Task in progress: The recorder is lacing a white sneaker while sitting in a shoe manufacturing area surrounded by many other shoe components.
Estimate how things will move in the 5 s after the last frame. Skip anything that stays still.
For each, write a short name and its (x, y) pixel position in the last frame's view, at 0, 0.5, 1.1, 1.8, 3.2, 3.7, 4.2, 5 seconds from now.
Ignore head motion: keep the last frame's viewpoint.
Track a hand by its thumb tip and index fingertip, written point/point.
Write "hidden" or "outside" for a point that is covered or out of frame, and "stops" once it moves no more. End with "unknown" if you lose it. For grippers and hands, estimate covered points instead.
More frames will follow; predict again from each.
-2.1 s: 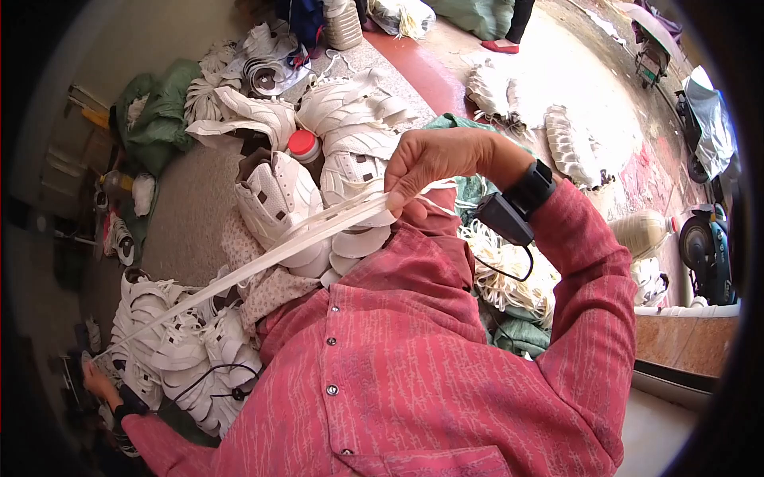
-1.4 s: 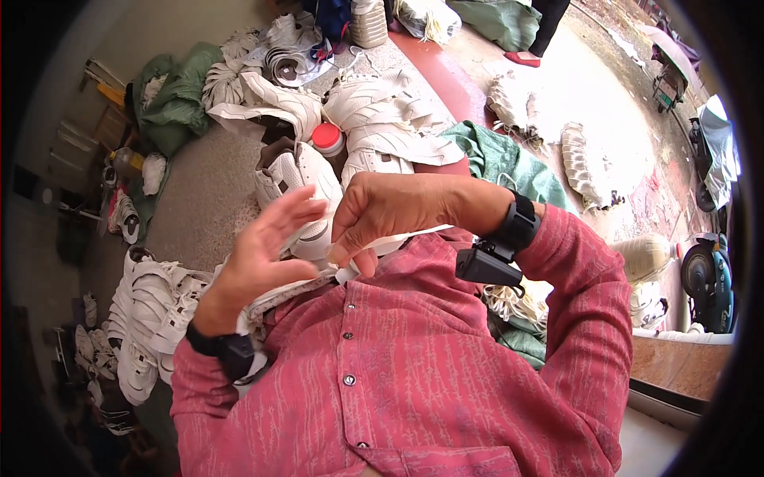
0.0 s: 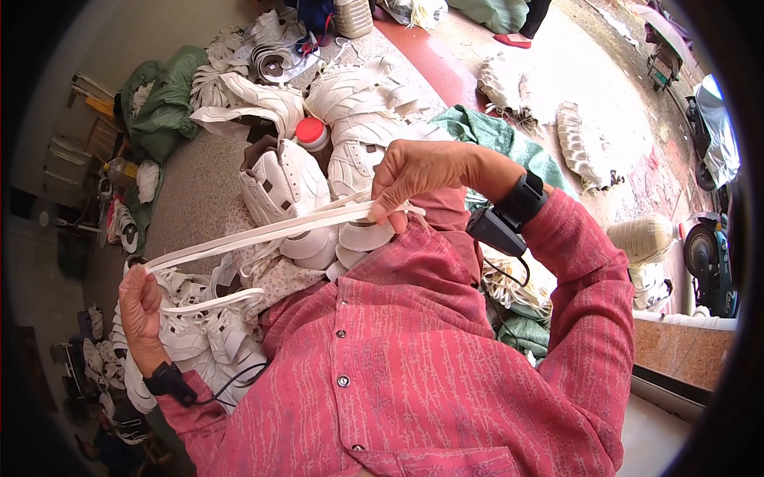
white flat shoelace: (269, 230) (267, 229) (272, 225) (303, 210) (341, 202) (305, 221) (280, 234) (218, 228)
bunch of white shoelaces: (269, 236) (267, 233) (272, 232) (305, 214) (347, 274) (343, 279) (350, 273) (350, 273)
left hand: (137, 266)/(144, 275) (131, 270)/(135, 279) (125, 269)/(130, 278) (159, 260)/(163, 274) (276, 303)/(276, 298) (271, 250)/(271, 245) (150, 318)/(173, 337) (127, 281)/(147, 306)
right hand: (376, 219)/(378, 221) (385, 212)/(389, 215) (401, 205)/(400, 211) (483, 146)/(480, 157) (528, 153)/(529, 151) (358, 202)/(355, 200) (453, 58)/(454, 91) (387, 146)/(402, 165)

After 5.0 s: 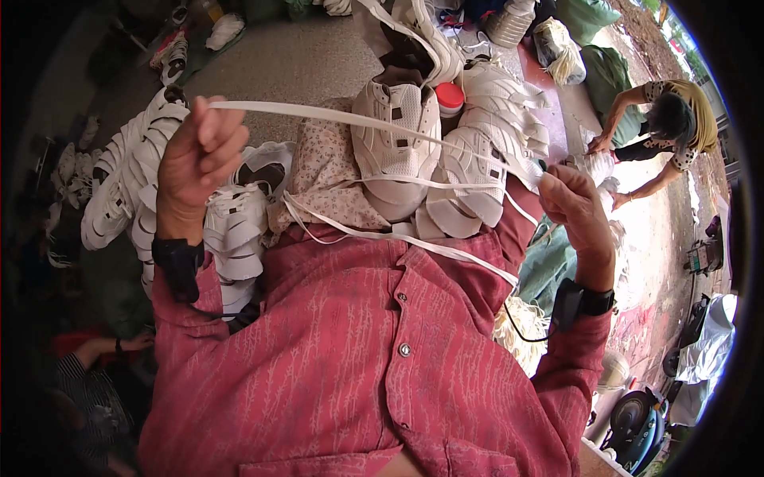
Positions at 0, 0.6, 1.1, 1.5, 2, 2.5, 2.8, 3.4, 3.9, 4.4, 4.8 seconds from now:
white flat shoelace: (376, 123) (394, 210) (375, 210) (401, 216) stops
left hand: (193, 97)/(199, 143) (129, 163)/(139, 155) (199, 88)/(215, 87) (405, 140)/(405, 131) (402, 154)/(401, 145) (399, 155)/(397, 149) (399, 153)/(397, 146) (400, 152)/(398, 143) (395, 156)/(396, 144) stops
right hand: (545, 177)/(539, 196) (655, 268)/(654, 258) (638, 184)/(647, 173) (433, 147)/(432, 148) (428, 160)/(423, 155) (426, 157)/(418, 152) (424, 164)/(416, 153) (423, 148)/(419, 147) (424, 150)/(421, 145) (414, 150)/(405, 146) (410, 148)/(405, 146)

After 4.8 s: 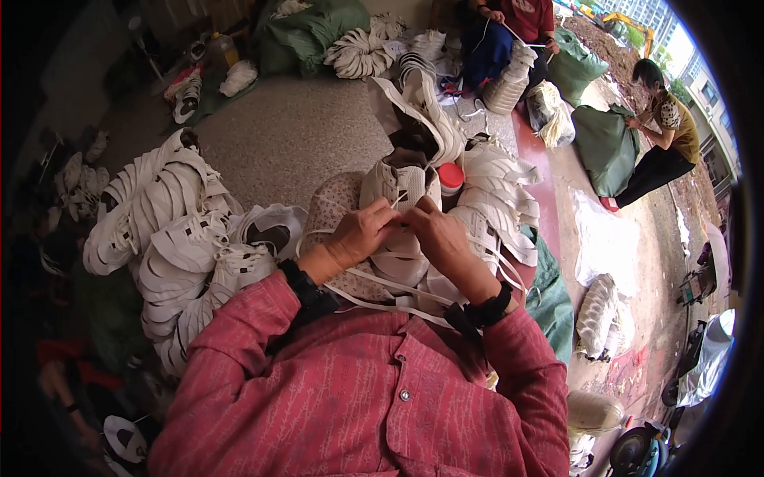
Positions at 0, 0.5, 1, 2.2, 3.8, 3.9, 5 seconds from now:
white flat shoelace: (400, 286) (397, 222) (392, 220) (337, 227) (428, 230) (426, 229) (430, 242)
left hand: (396, 229)/(397, 221) (371, 220)/(367, 218) (267, 183)/(274, 183) (191, 198)/(197, 181) (393, 199)/(398, 195) (419, 208)/(420, 201) (419, 219)/(422, 216)
right hand: (413, 225)/(409, 222) (426, 237)/(424, 226) (459, 252)/(448, 251) (410, 226)/(407, 222) (462, 211)/(458, 210) (438, 223)/(438, 223) (436, 228)/(434, 205)

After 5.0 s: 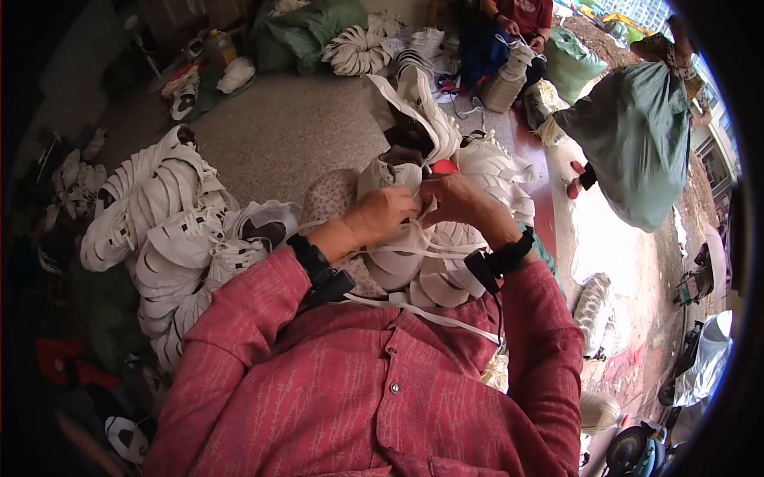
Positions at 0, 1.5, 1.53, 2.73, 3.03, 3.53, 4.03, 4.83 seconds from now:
white sneaker upper: (396, 218) (391, 219) (390, 220) (393, 220) (391, 220) (392, 223) (388, 220) (376, 219)
white flat shoelace: (424, 238) (418, 229) (419, 229) (420, 229) (421, 232) (422, 241) (415, 226) (397, 216)
left hand: (413, 216)/(416, 212) (373, 216)/(377, 215) (375, 217)/(378, 217) (383, 221)/(393, 199) (379, 223)/(387, 206) (388, 221)/(384, 209) (408, 207)/(410, 176) (368, 166)/(383, 170)
right hand: (429, 225)/(428, 202) (413, 191)/(410, 196) (416, 190)/(412, 196) (481, 172)/(468, 170) (428, 188)/(423, 195) (393, 213)/(392, 220) (439, 161)/(438, 167) (403, 167)/(397, 152)

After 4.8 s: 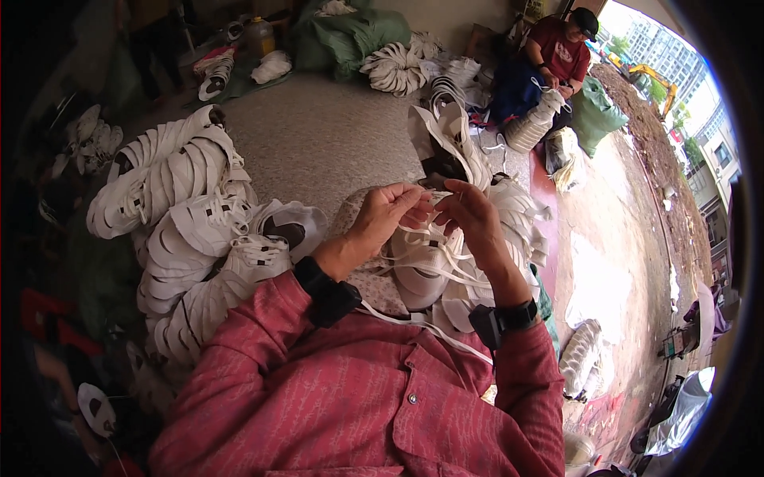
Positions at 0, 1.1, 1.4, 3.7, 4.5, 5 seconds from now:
white sneaker upper: (420, 244) (423, 249) (430, 258) (416, 243) (433, 247) (431, 243)
white flat shoelace: (439, 244) (455, 255) (461, 267) (486, 185) (482, 229) (457, 227)
left hand: (422, 193)/(433, 199) (455, 205)/(467, 217) (463, 216)/(467, 227) (429, 246)/(428, 239) (426, 247)/(429, 242) (428, 238)/(430, 230)
right hand: (454, 201)/(449, 185) (460, 206)/(459, 204) (468, 216)/(460, 215) unknown

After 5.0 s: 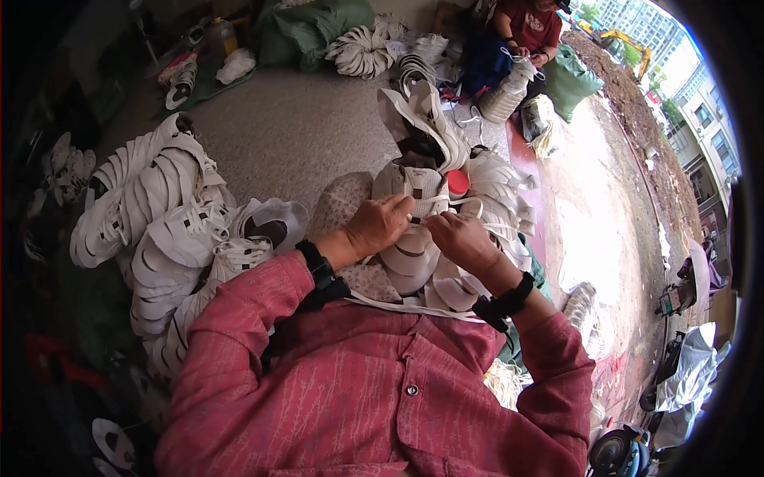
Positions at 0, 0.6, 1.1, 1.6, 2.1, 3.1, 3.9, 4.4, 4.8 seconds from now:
white flat shoelace: (436, 203) (440, 221) (446, 241) (443, 220) (442, 211) (489, 132) (498, 146) (440, 219) (395, 215)
left hand: (407, 218)/(408, 209) (398, 242)/(396, 224) (423, 288)/(438, 266) (419, 293)/(432, 270) (424, 294)/(429, 270) (421, 292)/(435, 268) (418, 254)/(422, 232) (379, 212)/(386, 240) (257, 187)/(254, 192)
right hand: (433, 232)/(434, 224) (445, 230)/(450, 233) (439, 211)/(440, 203) (457, 203)/(457, 200) (455, 191)/(456, 189) unknown

